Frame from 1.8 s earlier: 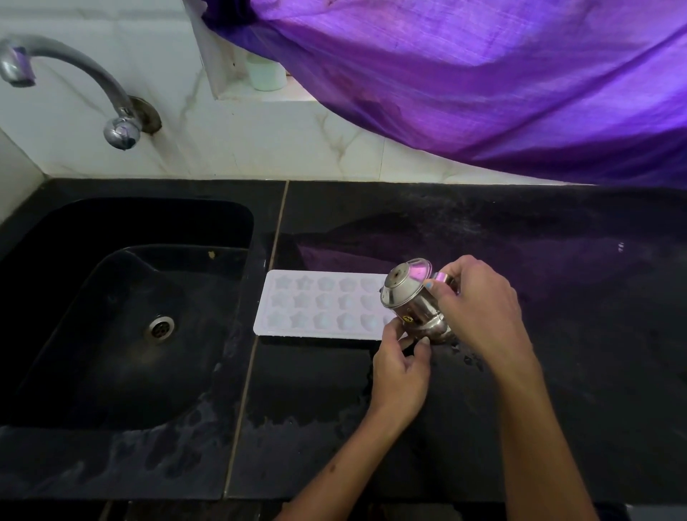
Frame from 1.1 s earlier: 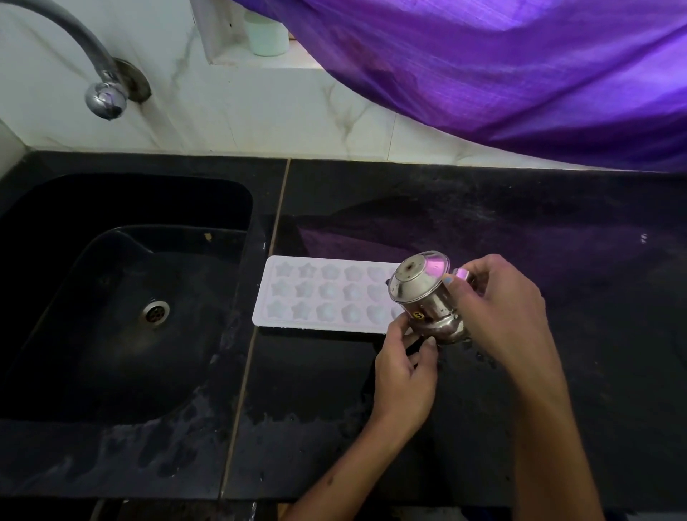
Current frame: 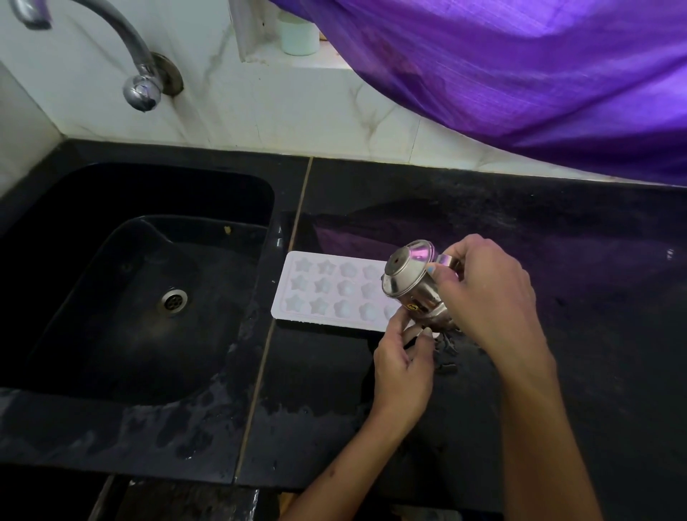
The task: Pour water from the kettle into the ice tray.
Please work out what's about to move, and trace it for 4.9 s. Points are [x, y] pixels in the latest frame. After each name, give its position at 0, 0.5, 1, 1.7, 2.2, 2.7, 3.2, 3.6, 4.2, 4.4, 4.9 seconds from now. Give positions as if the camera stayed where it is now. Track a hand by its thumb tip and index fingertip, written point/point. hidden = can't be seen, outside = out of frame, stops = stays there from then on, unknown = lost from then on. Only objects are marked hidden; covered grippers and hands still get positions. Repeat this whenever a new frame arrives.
small steel kettle: [420, 286] [424, 283] [396, 276] [395, 275] [372, 266] [370, 269] [360, 265] [343, 261] [352, 268] [384, 268] [495, 290]
left hand: [427, 334]/[425, 302] [419, 330]/[414, 298] [400, 322]/[397, 294] [394, 321]/[393, 291] [385, 311]/[375, 283] [379, 315]/[373, 288] [374, 307]/[364, 281] [362, 306]/[355, 278] [363, 309]/[353, 283] [386, 312]/[373, 284] [488, 342]/[481, 305]
right hand: [434, 261]/[440, 260] [440, 256]/[446, 260] [404, 249]/[412, 246] [408, 249]/[413, 248] [379, 240]/[385, 237] [378, 243]/[384, 241] [369, 237]/[374, 235] [349, 234]/[355, 232] [361, 242]/[368, 244] [398, 241]/[405, 247] [517, 263]/[529, 271]

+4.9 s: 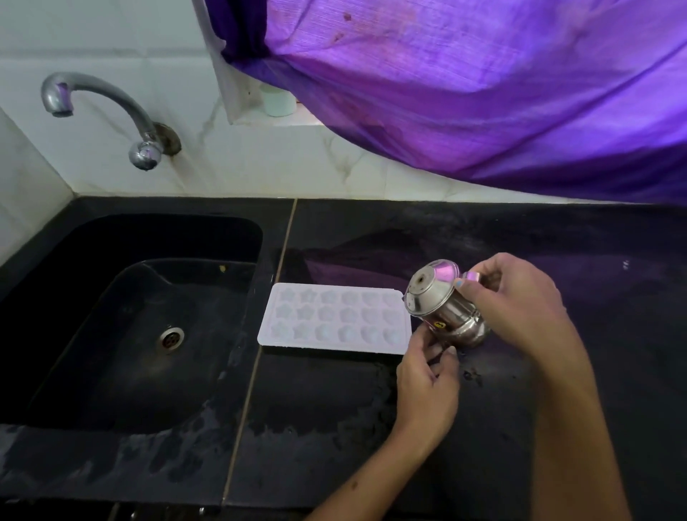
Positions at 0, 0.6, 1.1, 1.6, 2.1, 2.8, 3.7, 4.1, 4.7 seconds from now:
small steel kettle: [445, 303] [462, 315] [461, 318] [460, 323] [456, 318] [428, 314] [433, 311] [411, 312] [392, 317]
left hand: [446, 351]/[439, 319] [472, 368]/[457, 332] [472, 371]/[453, 334] [469, 375]/[451, 338] [465, 370]/[446, 334] [450, 366]/[428, 332] [444, 362]/[429, 327] [425, 362]/[407, 328] [404, 373]/[392, 337]
right hand: [458, 278]/[467, 284] [472, 292]/[479, 296] [472, 292]/[478, 298] [474, 297]/[479, 306] [469, 294]/[478, 296] [437, 287]/[440, 288] [448, 284]/[456, 293] [420, 285]/[425, 289] [404, 296]/[407, 295]

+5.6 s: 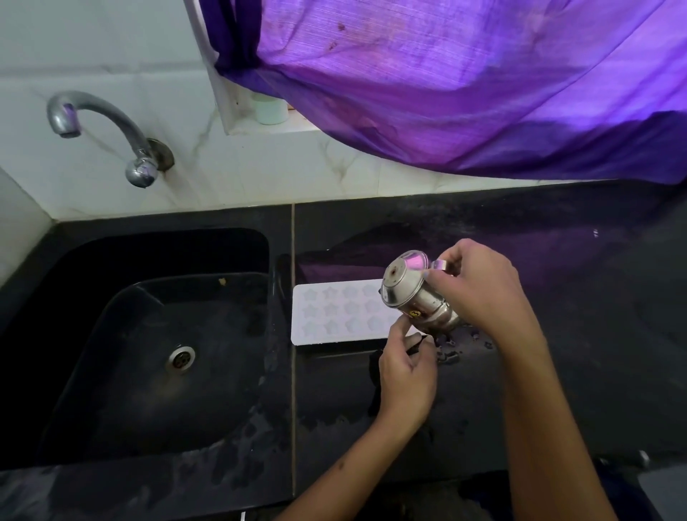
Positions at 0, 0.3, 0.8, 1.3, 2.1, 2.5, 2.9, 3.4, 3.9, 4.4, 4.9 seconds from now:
small steel kettle: [419, 292] [408, 295] [400, 300] [398, 303] [378, 296] [373, 297] [372, 296] [358, 291] [346, 296] [345, 296] [334, 275]
left hand: [427, 339]/[419, 308] [421, 338]/[418, 314] [414, 338]/[410, 320] [410, 342]/[402, 323] [391, 337]/[382, 315] [388, 339]/[381, 315] [386, 340]/[379, 315] [372, 335]/[364, 309] [362, 339]/[359, 316] [357, 338]/[356, 316] [329, 297]/[318, 278]
right hand: [429, 267]/[435, 273] [413, 272]/[419, 277] [408, 277]/[407, 281] [403, 280]/[406, 283] [377, 272]/[381, 271] [370, 271]/[376, 266] [372, 273]/[376, 271] [362, 269]/[369, 272] [340, 274]/[347, 269] [341, 274]/[349, 272] [354, 265]/[358, 265]

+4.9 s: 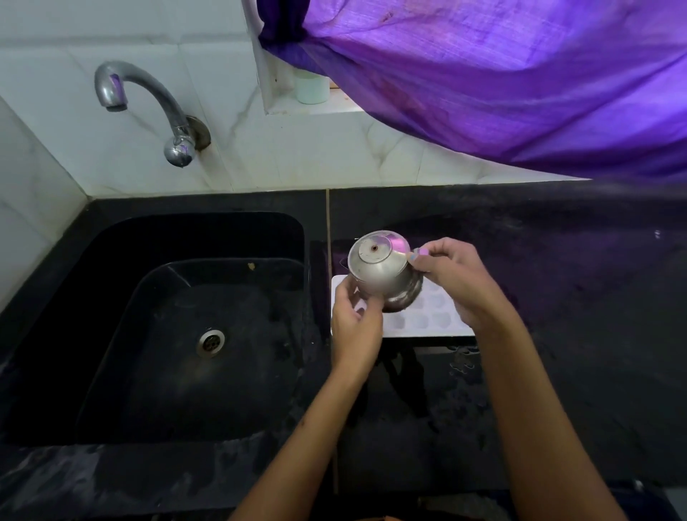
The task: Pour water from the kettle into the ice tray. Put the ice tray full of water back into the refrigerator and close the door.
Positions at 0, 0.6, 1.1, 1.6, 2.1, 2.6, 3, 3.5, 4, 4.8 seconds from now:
small steel kettle: [384, 270] [381, 224] [378, 194] [379, 190] [381, 193] stops
white ice tray: [405, 305] [405, 305] [405, 305] [405, 305] [405, 305] [405, 305] [405, 305] [406, 306] [406, 307] [350, 337]
left hand: [379, 292]/[365, 272] [353, 240]/[346, 212] [358, 200]/[349, 183] [361, 192]/[353, 178] [362, 191]/[349, 179] [349, 192]/[336, 187] [333, 253]/[341, 260] [336, 297]/[344, 298] [338, 311]/[350, 301] [270, 369]/[273, 354]
right hand: [408, 260]/[414, 260] [405, 220]/[410, 215] [397, 191]/[399, 185] [397, 187]/[398, 181] [398, 189]/[400, 183] [426, 183]/[424, 184] [453, 242]/[456, 240] [478, 297]/[474, 298] [477, 306]/[466, 303] [414, 309]/[405, 300]

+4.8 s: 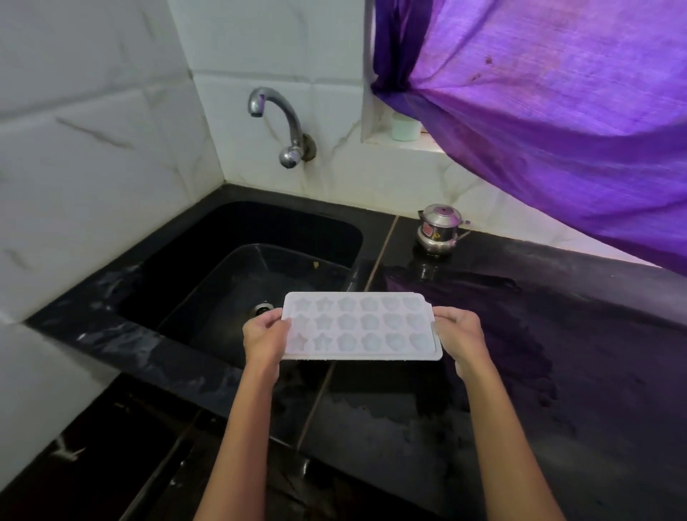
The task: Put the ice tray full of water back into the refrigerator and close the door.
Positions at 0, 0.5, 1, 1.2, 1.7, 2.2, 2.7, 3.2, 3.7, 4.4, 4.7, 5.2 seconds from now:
white ice tray: [360, 325] [216, 388] [30, 507] outside outside hidden hidden hidden hidden hidden hidden hidden
left hand: [287, 322]/[293, 311] [102, 423]/[110, 403] outside outside unknown
right hand: [427, 324]/[422, 313] [300, 358]/[294, 337] [127, 414]/[125, 392] [65, 447]/[60, 423] outside unknown

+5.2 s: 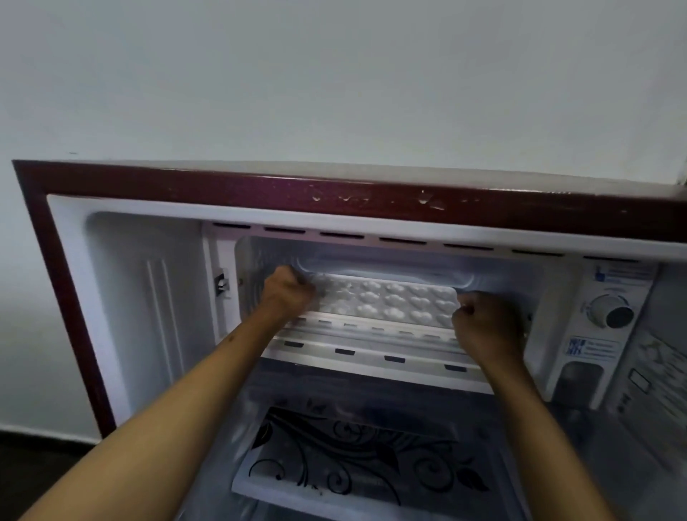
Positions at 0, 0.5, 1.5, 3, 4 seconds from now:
left hand: [310, 287]/[309, 294] [307, 284]/[308, 289] [196, 426]/[230, 480] unknown
right hand: [468, 311]/[470, 310] [460, 306]/[444, 310] [553, 411]/[490, 325] unknown

